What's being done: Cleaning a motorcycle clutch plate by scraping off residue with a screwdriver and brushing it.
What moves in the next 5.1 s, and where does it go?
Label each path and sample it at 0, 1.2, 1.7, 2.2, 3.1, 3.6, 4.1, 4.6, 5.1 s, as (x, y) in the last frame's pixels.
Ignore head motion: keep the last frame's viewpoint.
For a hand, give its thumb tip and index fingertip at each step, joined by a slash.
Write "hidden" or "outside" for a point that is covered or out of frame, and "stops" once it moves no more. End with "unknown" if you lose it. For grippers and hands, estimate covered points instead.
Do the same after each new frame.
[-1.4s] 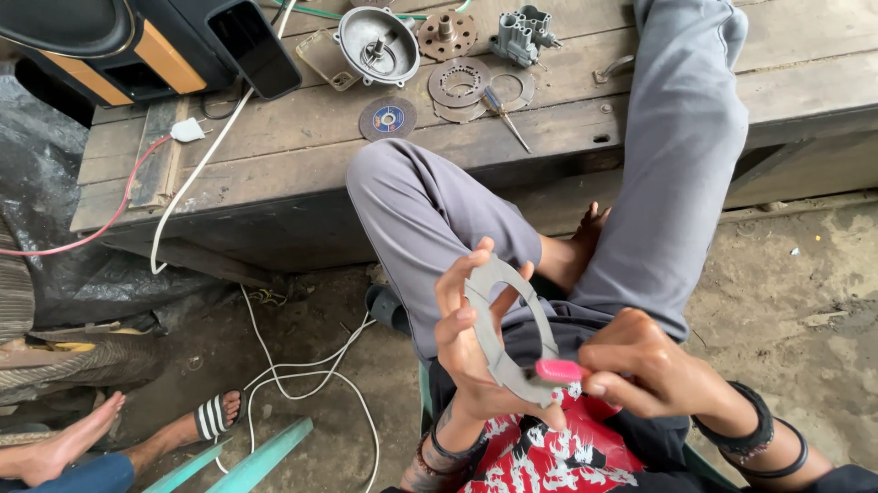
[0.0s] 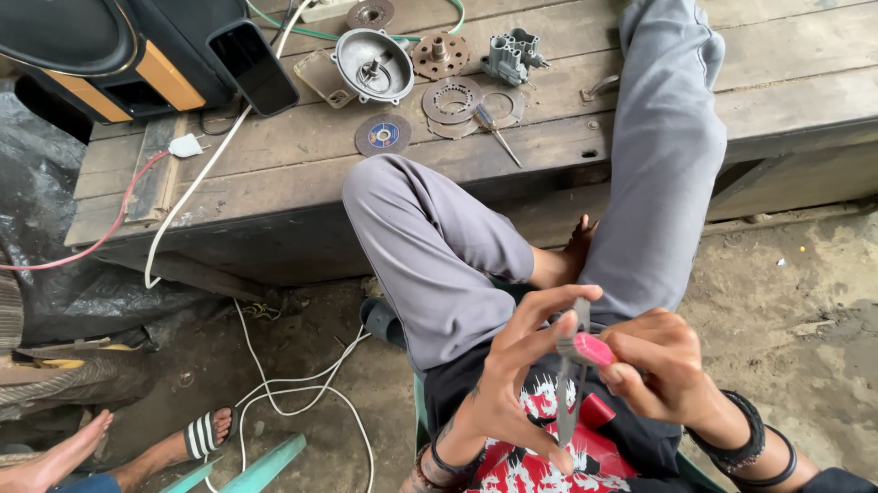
gray ring-shaped clutch plate: (572, 373) (563, 373) (564, 391) (574, 403) (546, 392) (551, 385) (576, 413) (500, 359) (517, 364)
pink toothbrush: (606, 356) (593, 391) (591, 393) (602, 367) (587, 386) (585, 380) (603, 366) (622, 321) (599, 326)
left hand: (583, 477)/(583, 321) (583, 480)/(561, 335) (592, 486)/(545, 361) (599, 484)/(565, 395) (582, 481)/(516, 369) (600, 481)/(532, 312) (608, 459)/(580, 348) (443, 410)/(499, 297) (455, 405)/(543, 319)
right hand: (602, 363)/(616, 384) (591, 395)/(618, 414) (595, 395)/(629, 415) (601, 377)/(613, 395) (593, 391)/(622, 407) (587, 389)/(617, 405) (601, 372)/(593, 385) (611, 336)/(613, 329) (559, 375)/(599, 340)

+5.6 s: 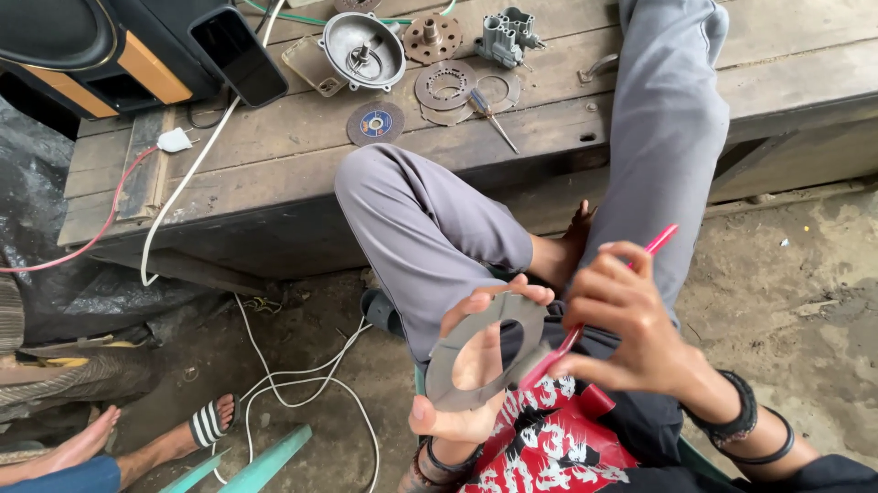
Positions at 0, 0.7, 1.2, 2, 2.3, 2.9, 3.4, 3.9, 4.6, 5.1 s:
gray ring-shaped clutch plate: (486, 351) (474, 336) (486, 352) (469, 363) (465, 360) (435, 369) (482, 369) (475, 368) (485, 347) (513, 354)
pink toothbrush: (579, 329) (558, 354) (576, 337) (551, 352) (539, 348) (567, 350) (567, 360) (566, 353) (605, 318) (585, 329)
left hand: (420, 395)/(486, 300) (438, 390)/(461, 276) (481, 439)/(461, 296) (467, 447)/(429, 312) (445, 451)/(426, 306) (386, 305)/(442, 288) (448, 311)/(497, 289) (437, 449)/(440, 321) (418, 386)/(489, 290) (464, 390)/(534, 304)
right hand: (540, 375)/(577, 338) (524, 403)/(561, 362) (551, 378)/(580, 346) (544, 375)/(552, 364) (538, 357)/(558, 358) (564, 364)/(574, 363) (557, 380)/(582, 373) (559, 367)/(596, 364) (599, 328)/(607, 327) (579, 340)/(594, 343)

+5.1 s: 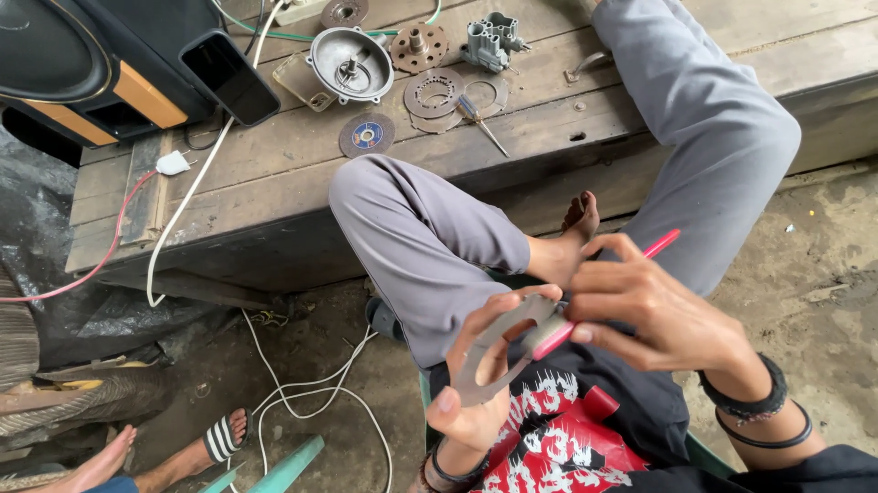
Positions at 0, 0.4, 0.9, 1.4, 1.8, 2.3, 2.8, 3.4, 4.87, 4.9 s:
gray ring-shaped clutch plate: (503, 349) (509, 350) (500, 349) (508, 351) (503, 353) (524, 350) (561, 349) stops
pink toothbrush: (579, 320) (586, 318) (613, 289) (600, 312) (615, 306) (619, 311) (630, 308) (638, 317) (655, 301) (648, 306)
left hand: (455, 388)/(523, 299) (457, 394)/(527, 305) (444, 386)/(514, 298) (454, 382)/(525, 299) (444, 386)/(513, 303) (491, 390)/(555, 290) (540, 398)/(594, 315) stops
right hand: (572, 332)/(588, 334) (581, 333)/(593, 333) (608, 304)/(616, 304) (589, 327)/(608, 326) (600, 328)/(617, 320) (594, 339)/(615, 318) (608, 339)/(628, 315) (610, 349)/(633, 325) (628, 334)/(648, 311) (622, 339)/(641, 316)

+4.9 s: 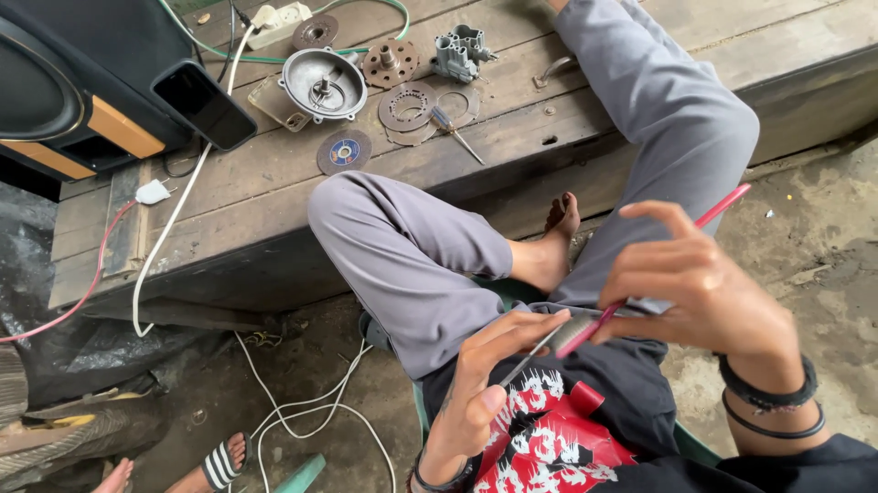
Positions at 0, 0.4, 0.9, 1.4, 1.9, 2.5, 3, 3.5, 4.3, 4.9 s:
gray ring-shaped clutch plate: (531, 355) (532, 354) (469, 348) (488, 340) (490, 341) (488, 353) (506, 368) (511, 379) (520, 377) (519, 378)
pink toothbrush: (617, 303) (617, 303) (619, 268) (531, 373) (535, 392) (537, 395) (556, 357) (569, 340) (579, 349) (565, 368)
left hand: (507, 396)/(567, 321) (508, 394)/(568, 318) (427, 388)/(488, 289) (472, 403)/(493, 280) (477, 423)/(492, 275) (477, 447)/(491, 287) (510, 455)/(519, 302) (511, 473)/(532, 314) (519, 468)/(546, 314) (515, 467)/(539, 314)
right hand: (596, 337)/(612, 312) (601, 330)/(613, 309) (599, 288)/(622, 276) (519, 388)/(542, 381) (526, 409)/(549, 397) (528, 414)/(549, 399) (543, 378)/(566, 367) (554, 358)/(572, 352) (564, 366)/(577, 350) (554, 388)/(570, 370)

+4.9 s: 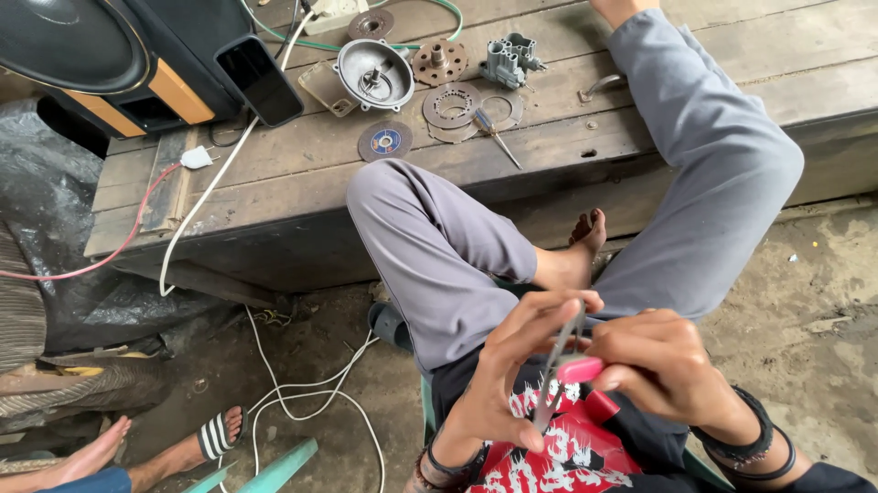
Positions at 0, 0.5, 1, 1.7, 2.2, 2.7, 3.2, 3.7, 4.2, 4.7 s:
gray ring-shaped clutch plate: (560, 367) (552, 342) (555, 370) (554, 375) (578, 374) (552, 383) (563, 400) (575, 408) (551, 377) (561, 372)
pink toothbrush: (598, 367) (577, 391) (587, 388) (602, 364) (618, 371) (593, 356) (604, 339) (614, 350) (594, 353) (590, 383)
left hand: (550, 451)/(584, 308) (532, 432)/(569, 284) (543, 456)/(576, 306) (547, 463)/(572, 318) (591, 454)/(602, 314) (538, 491)/(547, 300) (585, 485)/(576, 305) (591, 483)/(591, 324) (577, 485)/(549, 287) (592, 457)/(550, 307)
right hand: (585, 384)/(602, 370) (567, 409)/(594, 397) (578, 405)/(609, 400) (589, 382)/(609, 370) (604, 388)/(622, 380) (585, 369)/(610, 367) (603, 342)/(610, 368) (610, 353)/(618, 375) (589, 361)/(610, 377) (586, 396)/(615, 399)

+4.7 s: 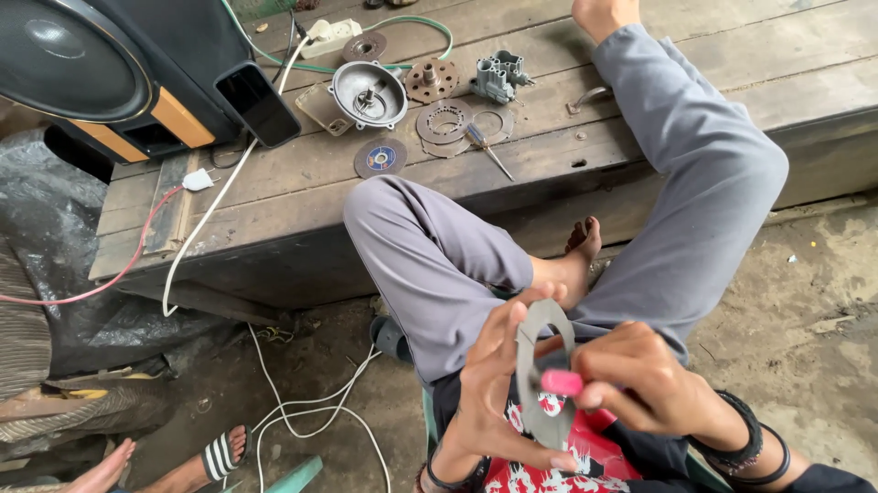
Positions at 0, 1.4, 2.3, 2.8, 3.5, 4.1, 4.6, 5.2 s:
gray ring-shaped clutch plate: (546, 375) (570, 392) (499, 337) (512, 357) (509, 343) (474, 341) (484, 351) (501, 370)
pink toothbrush: (578, 385) (595, 348) (584, 383) (568, 376) (557, 358) (572, 360) (583, 382) (596, 346)
left hand: (582, 458)/(530, 312) (583, 474)/(571, 328) (545, 416)/(479, 268) (576, 419)/(475, 304) (583, 393)/(466, 311) (539, 414)/(423, 295) (527, 433)/(440, 286) (535, 461)/(466, 299)
right hand: (573, 398)/(603, 401) (587, 360)/(610, 368) (574, 394)/(601, 393) (564, 384)/(590, 393) (556, 364)/(586, 386) (562, 372)/(597, 374) (573, 400)/(609, 389) (586, 356)/(610, 360)

